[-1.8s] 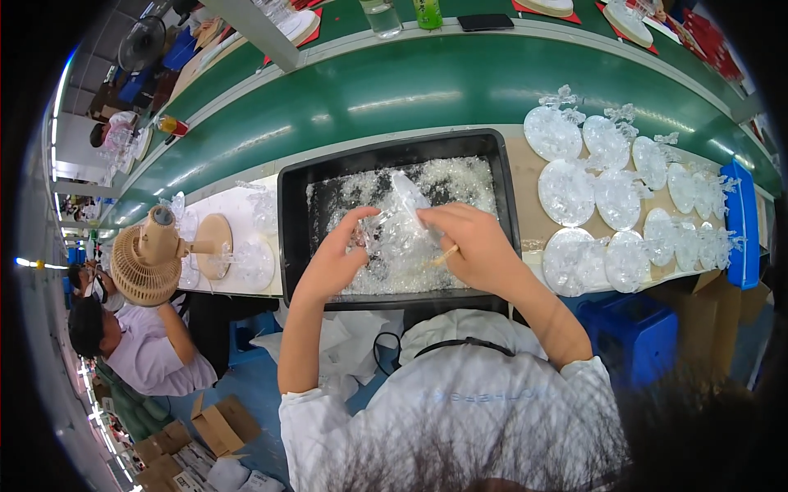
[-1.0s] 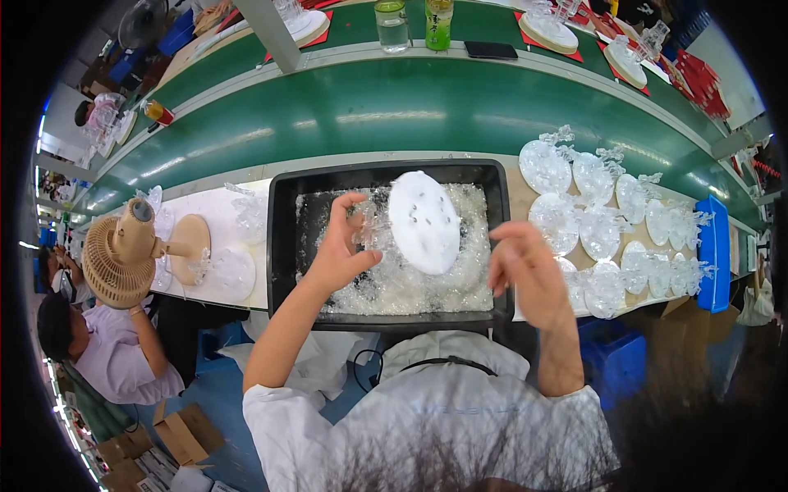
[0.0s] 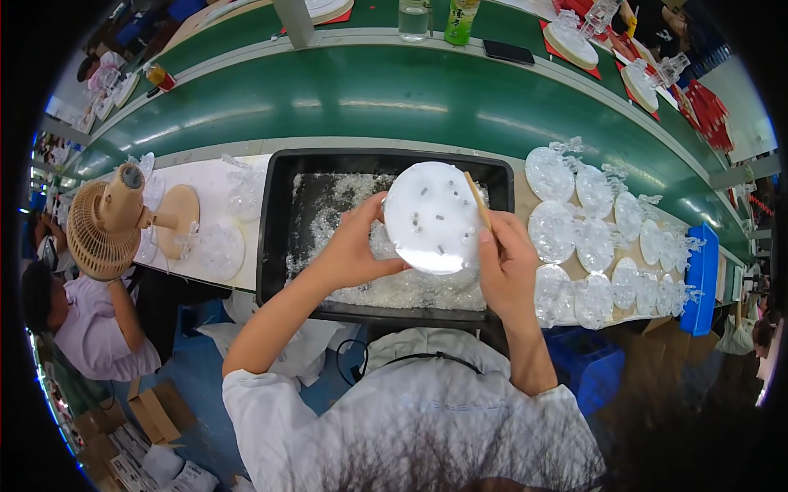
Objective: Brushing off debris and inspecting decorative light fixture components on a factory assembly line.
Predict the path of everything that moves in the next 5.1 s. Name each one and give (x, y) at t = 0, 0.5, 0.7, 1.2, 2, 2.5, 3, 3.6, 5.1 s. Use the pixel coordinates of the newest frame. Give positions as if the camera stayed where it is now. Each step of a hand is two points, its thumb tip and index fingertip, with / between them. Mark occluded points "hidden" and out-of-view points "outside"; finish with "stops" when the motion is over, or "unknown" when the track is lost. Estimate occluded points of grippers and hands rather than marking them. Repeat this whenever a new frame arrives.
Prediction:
clear figurine ornament on round white base: (431, 219) (410, 221) (412, 225) (386, 215) (371, 224) (373, 225) (367, 238) (369, 242) (379, 243)
small wooden-handled brush: (480, 205) (490, 238) (453, 242) (459, 254) (469, 272) (450, 257) (434, 245) (421, 249) (434, 245)
left hand: (406, 264)/(396, 194) (399, 260)/(398, 210) (389, 255)/(386, 209) (361, 241)/(364, 200) (348, 246)/(352, 205) (345, 252)/(354, 206) (339, 263)/(357, 213) (345, 256)/(358, 201) (356, 227)/(359, 207)
right hand: (483, 233)/(479, 212) (505, 270)/(496, 245) (471, 278)/(467, 257) (441, 263)/(438, 258) (458, 283)/(459, 275) (446, 262)/(448, 262) (464, 261)/(451, 255) (464, 252)/(455, 249) (476, 259)/(464, 250)

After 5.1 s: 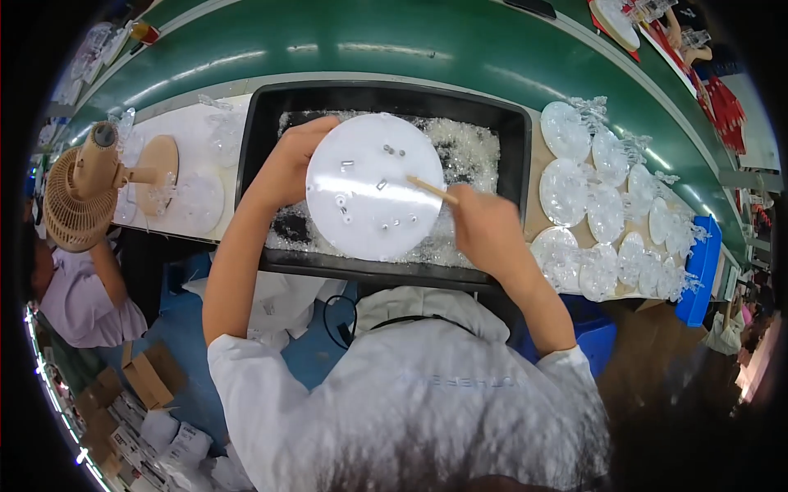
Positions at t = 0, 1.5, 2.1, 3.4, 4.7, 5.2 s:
clear figurine ornament on round white base: (374, 187) (370, 223) (375, 216) (420, 146) (360, 181) (358, 192)
small wooden-handled brush: (437, 192) hidden (588, 149) (456, 204) hidden (634, 96)
left hand: (348, 168)/(353, 145) (350, 195)/(356, 176) (354, 192)/(362, 170) (357, 145)/(380, 140) (334, 131)/(364, 126) (361, 128)/(399, 133)
right hand: (483, 211)/(472, 200) (497, 206)/(505, 202) (494, 162)/(485, 165) (453, 198)/(458, 172) (514, 201)/(513, 210) (519, 146)/(528, 147)

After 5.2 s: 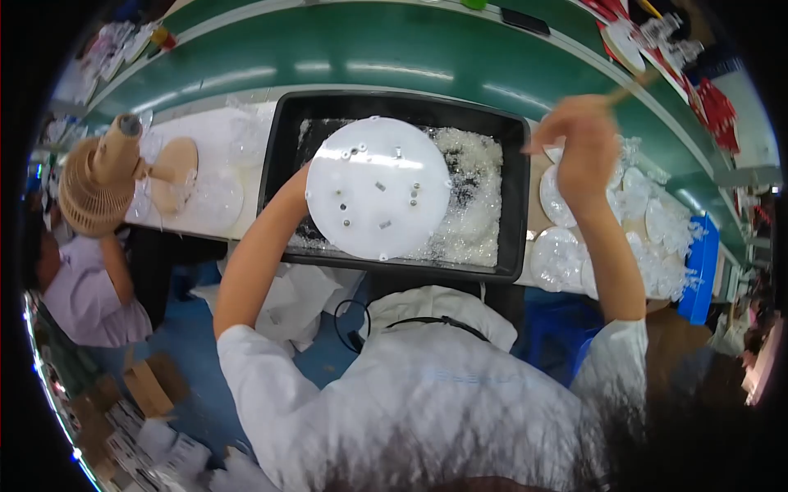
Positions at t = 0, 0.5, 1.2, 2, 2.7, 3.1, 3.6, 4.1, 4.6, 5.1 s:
clear figurine ornament on round white base: (378, 188) (388, 203) (357, 196) (350, 191) (444, 171) (454, 156) (424, 145) stops
small wooden-handled brush: (619, 92) (584, 69) (499, 73) (405, 92) (521, 179) (540, 189) (549, 193) (500, 216) (486, 226) (498, 225)
left hand: (382, 129)/(416, 136) (387, 178)/(411, 159) (347, 143)/(379, 141) (330, 134)/(357, 127) (404, 148)/(395, 116) (395, 133)/(396, 108) (391, 135)/(395, 117) (405, 149)/(400, 131) (384, 172)/(407, 133) (388, 157)/(399, 129)
right hand: (524, 141)/(532, 141) (491, 103)/(513, 113) (470, 58)/(485, 71) (444, 65)/(455, 66) (472, 202)/(451, 184) (483, 197)/(461, 183) (539, 188)/(535, 179) (465, 214)/(476, 206) (447, 219)/(459, 208) (456, 216)/(466, 202)

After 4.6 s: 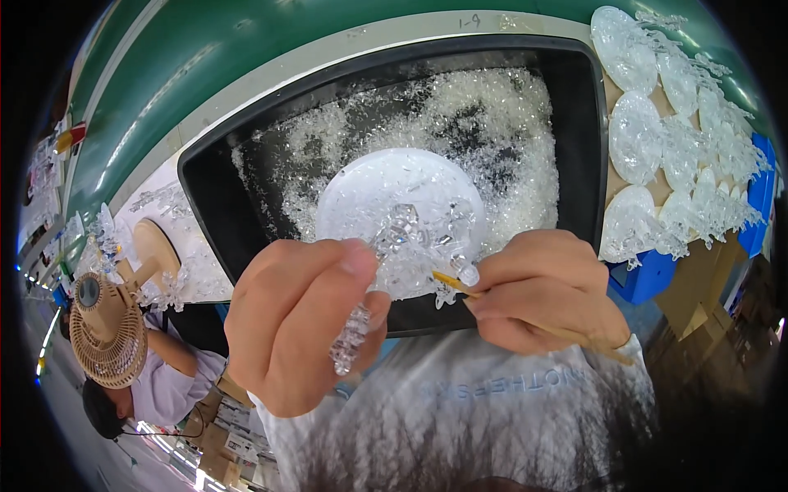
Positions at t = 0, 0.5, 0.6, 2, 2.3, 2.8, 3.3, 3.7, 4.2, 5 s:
clear figurine ornament on round white base: (400, 224) (405, 229) (406, 226) (398, 230) (406, 230) (414, 231) (431, 226) (389, 243) (348, 279) (345, 257)
small wooden-handled brush: (536, 319) (553, 325) (540, 317) (551, 325) (533, 318) (538, 324) (536, 321) (652, 345) (508, 277) (448, 156)
left hand: (356, 274)/(356, 253) (349, 280)/(338, 244) (349, 273)/(342, 242) (359, 271)/(356, 246) (359, 274)/(360, 252) (355, 283)/(352, 257) (368, 286)/(359, 249) (430, 356)/(453, 358) (399, 321)/(426, 324) (382, 309)/(402, 302)
right hand: (478, 296)/(492, 298) (490, 295)/(503, 297) (487, 286)/(498, 291) (490, 288)/(501, 285) (482, 283)/(493, 280) (490, 288)/(498, 286) (491, 294)/(498, 288) (631, 284)/(584, 234) (550, 225)/(395, 284) outside

